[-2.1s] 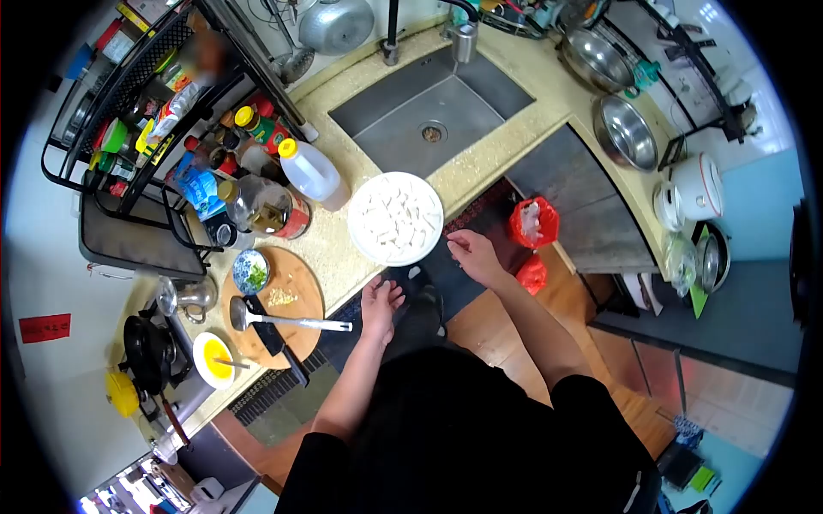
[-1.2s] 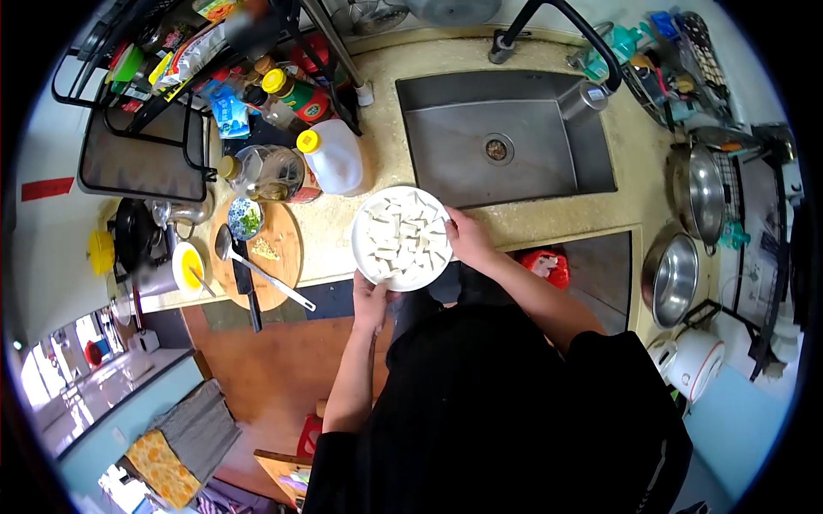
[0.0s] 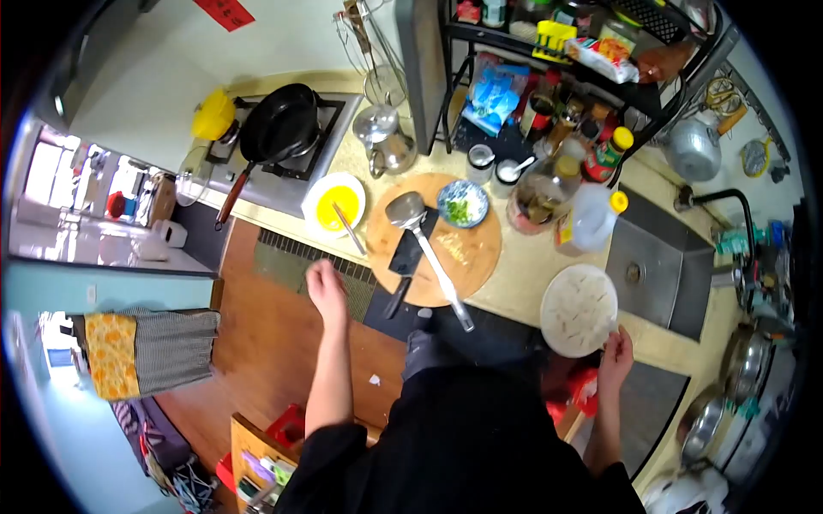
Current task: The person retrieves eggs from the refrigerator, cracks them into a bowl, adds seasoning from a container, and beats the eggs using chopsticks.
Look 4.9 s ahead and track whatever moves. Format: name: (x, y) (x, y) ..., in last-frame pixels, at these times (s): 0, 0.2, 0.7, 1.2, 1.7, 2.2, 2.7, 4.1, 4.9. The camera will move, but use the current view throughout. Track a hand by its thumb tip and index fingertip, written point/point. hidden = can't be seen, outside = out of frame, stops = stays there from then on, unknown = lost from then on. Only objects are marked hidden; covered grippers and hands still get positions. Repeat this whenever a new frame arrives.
white bowl of beaten eggs: (334, 206) (335, 205) (336, 206) (346, 253) (443, 310) (494, 333) (500, 339) (500, 344) (501, 351)
pair of metal chopsticks: (348, 229) (348, 229) (347, 232) (333, 297) (474, 356) (546, 373) (532, 384) (551, 378) (542, 390)
left hand: (327, 263)/(330, 263) (310, 230)/(325, 236) (316, 218)/(324, 215) (312, 255)/(328, 251) (405, 298)/(421, 295) (460, 314)/(472, 314) (469, 317)/(482, 315) (469, 318)/(483, 319) (475, 323)/(487, 326)
right hand: (612, 340)/(620, 326) (535, 345)/(542, 328) (420, 341)/(423, 329) (345, 322)/(322, 305) (469, 368)/(471, 364) (569, 385)/(562, 379) (554, 391)/(547, 385) (570, 386)/(563, 383) (565, 392)/(554, 391)

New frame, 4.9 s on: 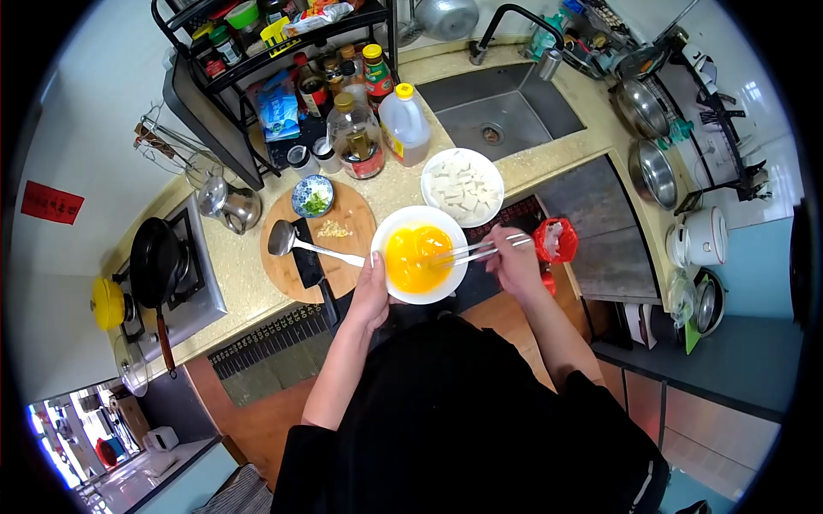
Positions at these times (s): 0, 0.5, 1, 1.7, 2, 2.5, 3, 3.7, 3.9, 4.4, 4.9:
white bowl of beaten eggs: (419, 254) (423, 256) (432, 251) (436, 249) stops
pair of metal chopsticks: (478, 251) (495, 233) (496, 240) (493, 250) (494, 255) (496, 242) (495, 258) (497, 253) (501, 251) (513, 245) (505, 261)
left hand: (377, 251)/(393, 249) (382, 252)/(397, 250) (388, 245)/(405, 243) (394, 241)/(410, 239) stops
right hand: (492, 232)/(485, 241) (517, 218)/(510, 223) (526, 232)/(517, 235) (509, 236)/(502, 243) (511, 237)/(503, 245) (523, 233)/(515, 239) (515, 237)/(508, 244) (517, 234)/(510, 242) (519, 234)/(513, 243) (534, 236)/(525, 243) (520, 246)/(513, 252)

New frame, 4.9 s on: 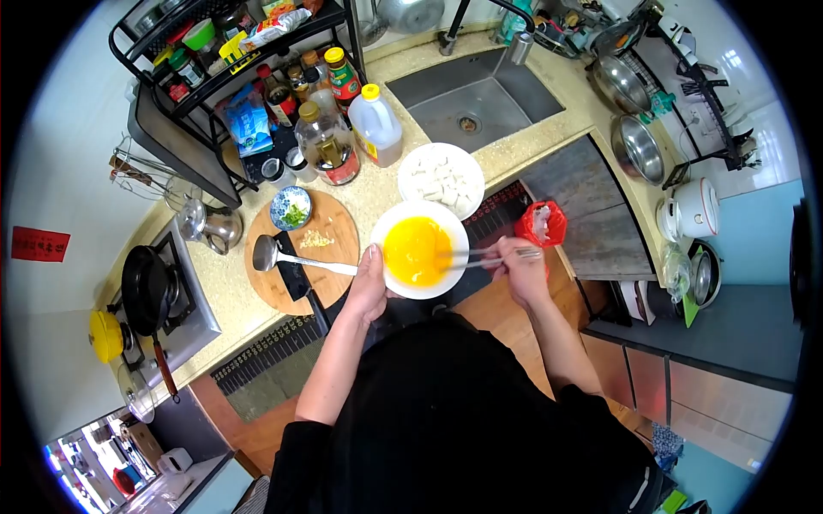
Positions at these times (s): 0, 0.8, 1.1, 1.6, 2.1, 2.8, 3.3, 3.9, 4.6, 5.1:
pair of metal chopsticks: (489, 257) (480, 239) (487, 252) (491, 241) (489, 239) (483, 253) (486, 253) (497, 237) (476, 244) (477, 242)
right hand: (502, 240)/(496, 247) (509, 226)/(500, 232) (506, 231)/(500, 238) (514, 227)/(506, 233) (515, 226)/(506, 234) (497, 237)/(490, 246) (503, 232)/(496, 241) (514, 219)/(509, 230) (507, 227)/(497, 234) (499, 228)/(494, 234)

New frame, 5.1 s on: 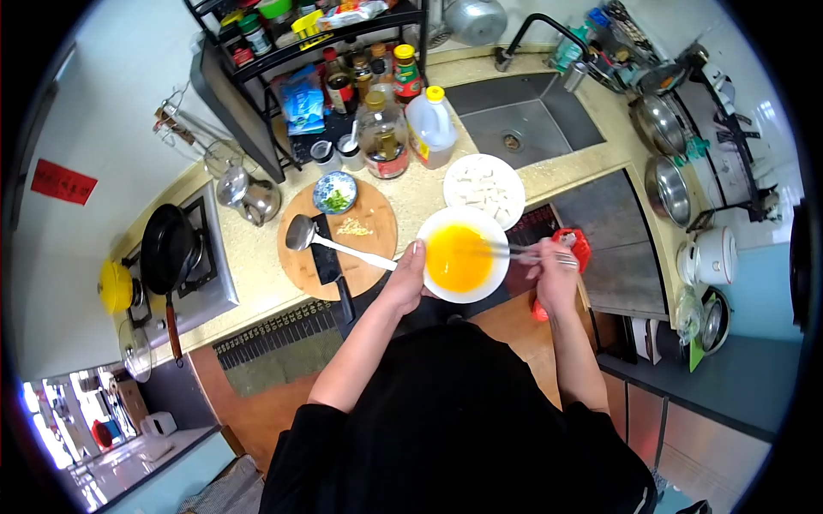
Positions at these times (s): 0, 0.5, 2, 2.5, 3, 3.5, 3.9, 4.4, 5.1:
pair of metal chopsticks: (518, 253) (525, 267) (524, 265) (527, 268) (530, 263) (530, 249) (525, 259) (529, 254) (544, 262)
left hand: (420, 240)/(437, 243) (422, 236)/(440, 239) (431, 232)/(447, 236) (430, 232)/(446, 235) (429, 233)/(444, 236) (429, 233)/(445, 237) (430, 233)/(447, 236) (436, 232)/(451, 235) (438, 233)/(453, 236)
right hand: (541, 244)/(534, 248) (535, 252)/(529, 260) (542, 248)/(533, 257) (545, 252)/(538, 258) (549, 249)/(543, 255) (557, 246)/(547, 250) (553, 247)/(542, 254) (555, 246)/(545, 253) (564, 249)/(555, 255)

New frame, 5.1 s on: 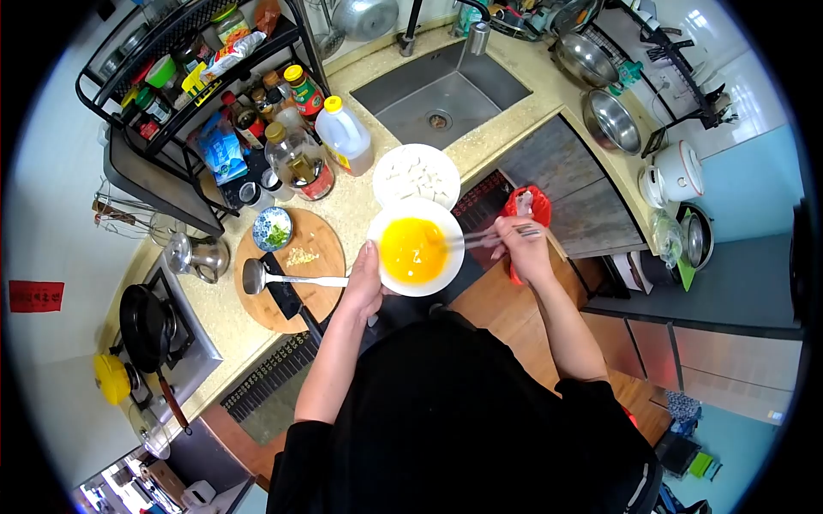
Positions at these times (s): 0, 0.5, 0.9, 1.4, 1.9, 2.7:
white bowl of beaten eggs: (415, 247) (415, 246) (416, 242) (412, 236) (400, 240) (406, 214)
pair of metal chopsticks: (485, 238) (470, 251) (474, 234) (471, 240) (459, 235) (463, 199)
left hand: (370, 241)/(389, 238) (371, 239)/(390, 237) (369, 235)/(389, 233) (366, 230)/(387, 229) (357, 234)/(376, 233) (365, 220)/(382, 215)
right hand: (502, 218)/(495, 227) (483, 233)/(480, 242) (494, 221)/(486, 228) (481, 223)/(476, 233) (474, 221)/(467, 231) (472, 182)/(467, 188)

